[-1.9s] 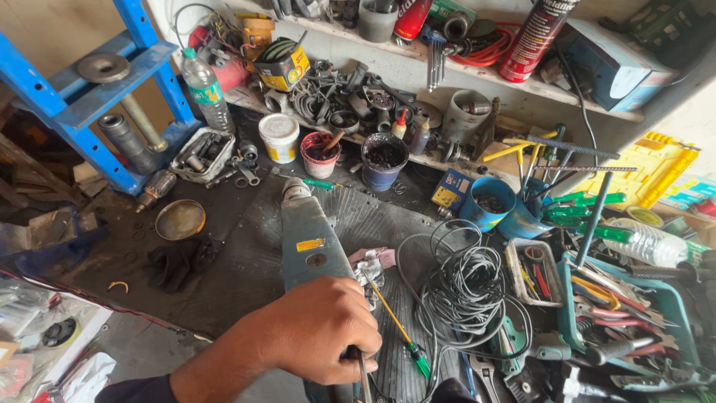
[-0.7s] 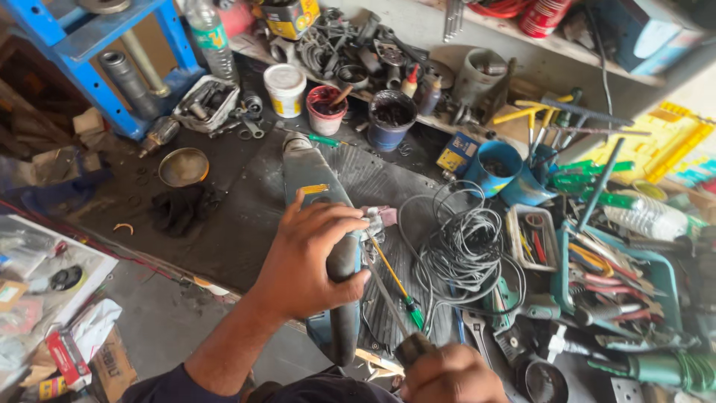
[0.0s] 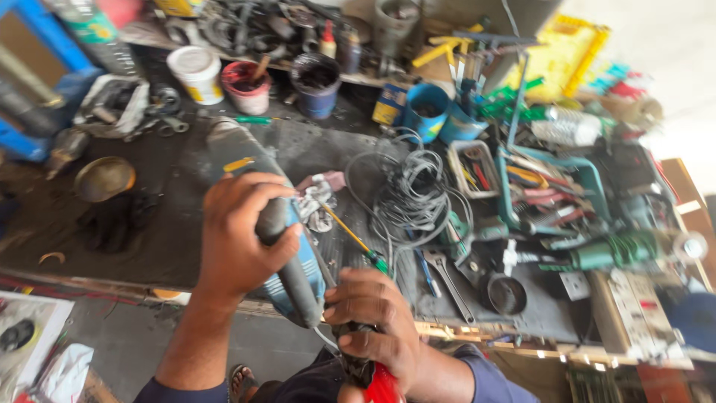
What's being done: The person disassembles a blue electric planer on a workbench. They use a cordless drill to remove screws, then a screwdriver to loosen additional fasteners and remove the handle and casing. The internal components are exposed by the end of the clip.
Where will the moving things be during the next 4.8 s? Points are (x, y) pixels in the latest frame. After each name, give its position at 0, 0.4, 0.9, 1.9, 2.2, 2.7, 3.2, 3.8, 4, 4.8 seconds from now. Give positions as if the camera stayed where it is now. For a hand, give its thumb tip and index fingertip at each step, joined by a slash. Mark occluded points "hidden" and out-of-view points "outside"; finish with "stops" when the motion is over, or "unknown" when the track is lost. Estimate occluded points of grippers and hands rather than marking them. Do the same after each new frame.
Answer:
blue electric planer: (266, 213) (264, 218) (264, 222) (247, 203) (286, 238) stops
screwdriver with wrapped red handle: (360, 349) (364, 275) (354, 260) stops
green cordless drill: (459, 235) (459, 235) (459, 235) (467, 237) (512, 250) (544, 323) (565, 336) (578, 343) (582, 353) outside
black drill battery pack: hidden hidden hidden hidden hidden hidden hidden hidden (671, 364) outside
left hand: (296, 229)/(288, 197) (295, 226)/(289, 197) (292, 225)/(286, 196) (364, 291)/(361, 275) (450, 339)/(468, 312) (577, 353)/(579, 324) (600, 356)/(603, 339) (604, 362)/(603, 339) (605, 380)/(607, 347) outside
right hand: (354, 393)/(357, 346) (377, 312)/(363, 296) (474, 263)/(482, 247) (479, 248)/(478, 221) (526, 278)/(532, 249) (675, 337)/(699, 322) (674, 266)/(681, 261) outside outside/(677, 317) (454, 402)/(424, 398)

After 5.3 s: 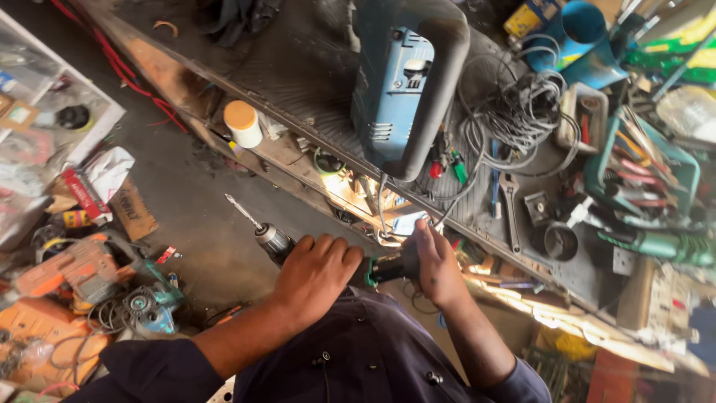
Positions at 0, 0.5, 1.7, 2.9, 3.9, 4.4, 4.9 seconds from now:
blue electric planer: (403, 73) (403, 73) (403, 73) (403, 73) (393, 61) (393, 59) (378, 78)
green cordless drill: (324, 266) (342, 240) (352, 241) (520, 191) (480, 185) (483, 184) (465, 201)
black drill battery pack: (401, 265) (411, 259) (420, 263) hidden hidden hidden hidden
left hand: (344, 267)/(348, 259) (355, 238)/(360, 234) (381, 274)/(391, 241) (395, 117)/(400, 93) (484, 30)/(508, 7) (483, 32)/(505, 5) (459, 22)/(455, 27)
right hand: (426, 222)/(407, 248) (440, 225)/(411, 252) (423, 239)/(419, 219) (487, 208)/(550, 162) (456, 194)/(499, 146) (458, 196)/(500, 153) (464, 193)/(464, 170)

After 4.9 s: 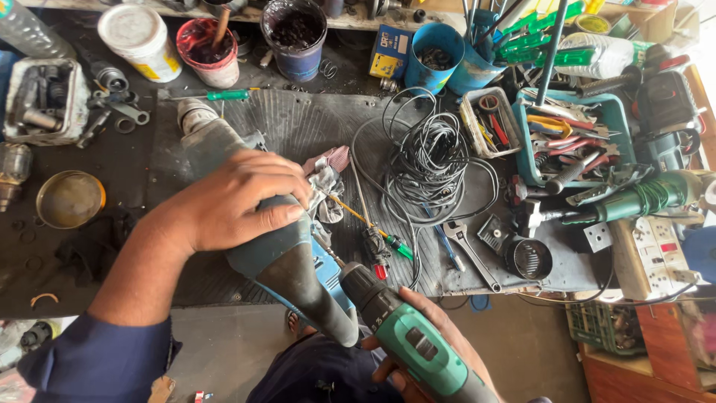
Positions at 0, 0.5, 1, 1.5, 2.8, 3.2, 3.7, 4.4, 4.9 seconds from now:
blue electric planer: (274, 229) (257, 226) (257, 223) (258, 226) (289, 211) (294, 212) (291, 217) (289, 220) (288, 213)
green cordless drill: (416, 339) (381, 366) (379, 365) (379, 372) (357, 389) (345, 397) (356, 390) (352, 399) (358, 387)
left hand: (302, 220)/(307, 197) (298, 218)/(299, 205) (298, 220)/(299, 207) (295, 222)/(297, 208) (266, 202)/(282, 179) (268, 199)/(281, 177) (272, 206)/(284, 182) (273, 208)/(284, 182) (273, 200)/(286, 183)
right hand: (409, 340)/(401, 290) (399, 368)/(399, 333) (396, 376)/(392, 334) (394, 385)/(391, 342) (353, 402)/(351, 341) outside/(345, 350) outside/(361, 339) (378, 401)/(371, 355) (363, 398)/(381, 320)

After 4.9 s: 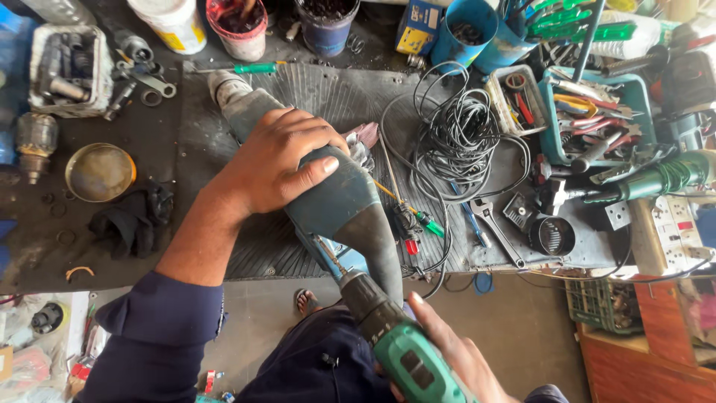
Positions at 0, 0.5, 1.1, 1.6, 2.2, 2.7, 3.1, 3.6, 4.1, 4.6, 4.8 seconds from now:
blue electric planer: (322, 188) (320, 182) (320, 185) (321, 194) (322, 198) (326, 204) (321, 205) (323, 200) (325, 198) (329, 212) (329, 212)
green cordless drill: (405, 353) (422, 365) (405, 371) (405, 365) (409, 376) (455, 339) (445, 337) (446, 329) (454, 329) (490, 353) (483, 371)
left hand: (332, 167)/(338, 152) (340, 263)/(282, 191) (356, 258)/(286, 192) (311, 193)/(329, 161) (324, 190)/(347, 155) (323, 187)/(344, 155) (324, 184)/(342, 156) (324, 182)/(342, 153) (331, 180)/(347, 153) (269, 240)/(251, 218) (321, 301)/(330, 297)
right hand: (411, 363)/(424, 290) (415, 383)/(420, 320) (412, 391)/(405, 324) (412, 388)/(410, 316) (426, 398)/(418, 340) (436, 364)/(457, 298) (436, 359)/(444, 294) (442, 355)/(439, 288) (455, 355)/(445, 280) (471, 364)/(480, 317) (474, 369)/(470, 339)

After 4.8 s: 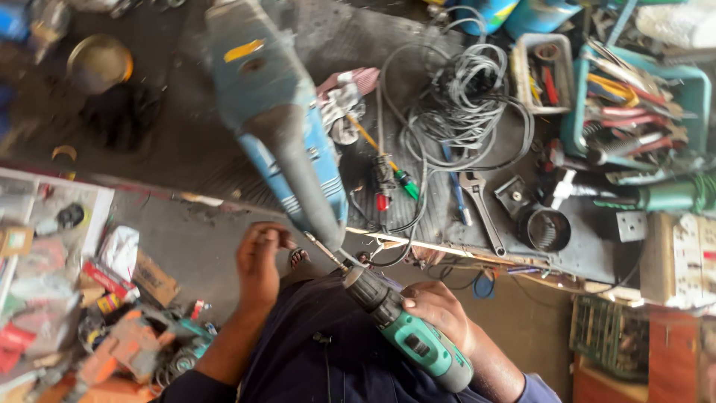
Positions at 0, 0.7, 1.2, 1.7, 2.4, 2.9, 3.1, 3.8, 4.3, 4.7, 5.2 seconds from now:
green cordless drill: (412, 336) (356, 299) (357, 303) (354, 301) (401, 343) (401, 313) (384, 296) (369, 297) (378, 288) (381, 296) (533, 257)
left hand: (271, 230)/(283, 230) (302, 226)/(316, 232) (299, 224)/(307, 231) (264, 165)/(259, 108) (326, 279)/(341, 277) (372, 288)/(382, 248) (364, 270)/(368, 230) (358, 263)/(363, 225) (355, 258)/(362, 224) (356, 266)/(362, 225) (381, 270)/(390, 256)
right hand: (406, 334)/(405, 299) (349, 323)/(352, 270) (337, 322)/(352, 268) (337, 323)/(347, 270) (395, 330)/(391, 325) (395, 330)/(407, 283) (381, 318)/(394, 264) (375, 314)/(381, 257) (374, 311)/(383, 251) (386, 319)/(394, 265) (526, 275)/(565, 240)

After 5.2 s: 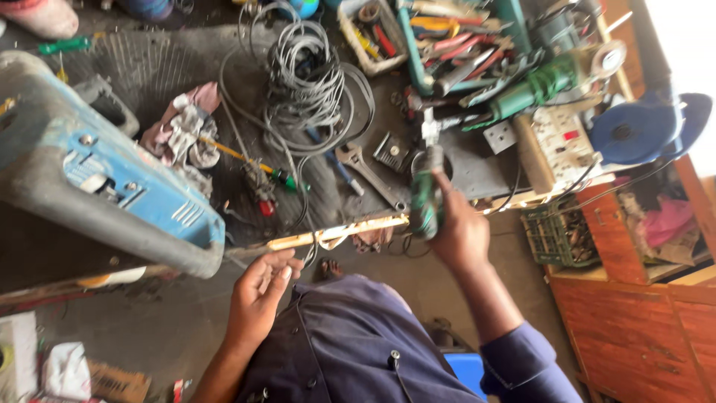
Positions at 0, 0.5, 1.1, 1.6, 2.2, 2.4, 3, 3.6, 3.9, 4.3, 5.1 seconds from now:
screwdriver with wrapped red handle: (258, 185) (258, 185) (258, 185) (248, 186) (302, 172) (317, 180) (357, 234) (223, 313) (195, 345) (183, 366) (186, 354)
green cordless drill: (425, 199) (494, 51) (459, 26) stops
left hand: (289, 271)/(294, 254) (299, 255)/(307, 246) (292, 248)/(298, 239) (297, 236)/(302, 227) (264, 268)/(249, 249) (280, 263)/(228, 224) (293, 257)/(286, 238) (214, 342)/(210, 345) (183, 373)/(192, 353) (161, 395)/(161, 388) (171, 369)/(161, 347)
right hand: (426, 218)/(438, 172) (472, 75)/(509, 18) (387, 113)/(392, 99) (273, 205)/(246, 199) (316, 194)/(324, 149) (355, 191)/(349, 149) (397, 261)/(386, 187) (202, 312)/(223, 296) (212, 284)/(226, 283) (218, 292)/(225, 294) (179, 383)/(176, 343)

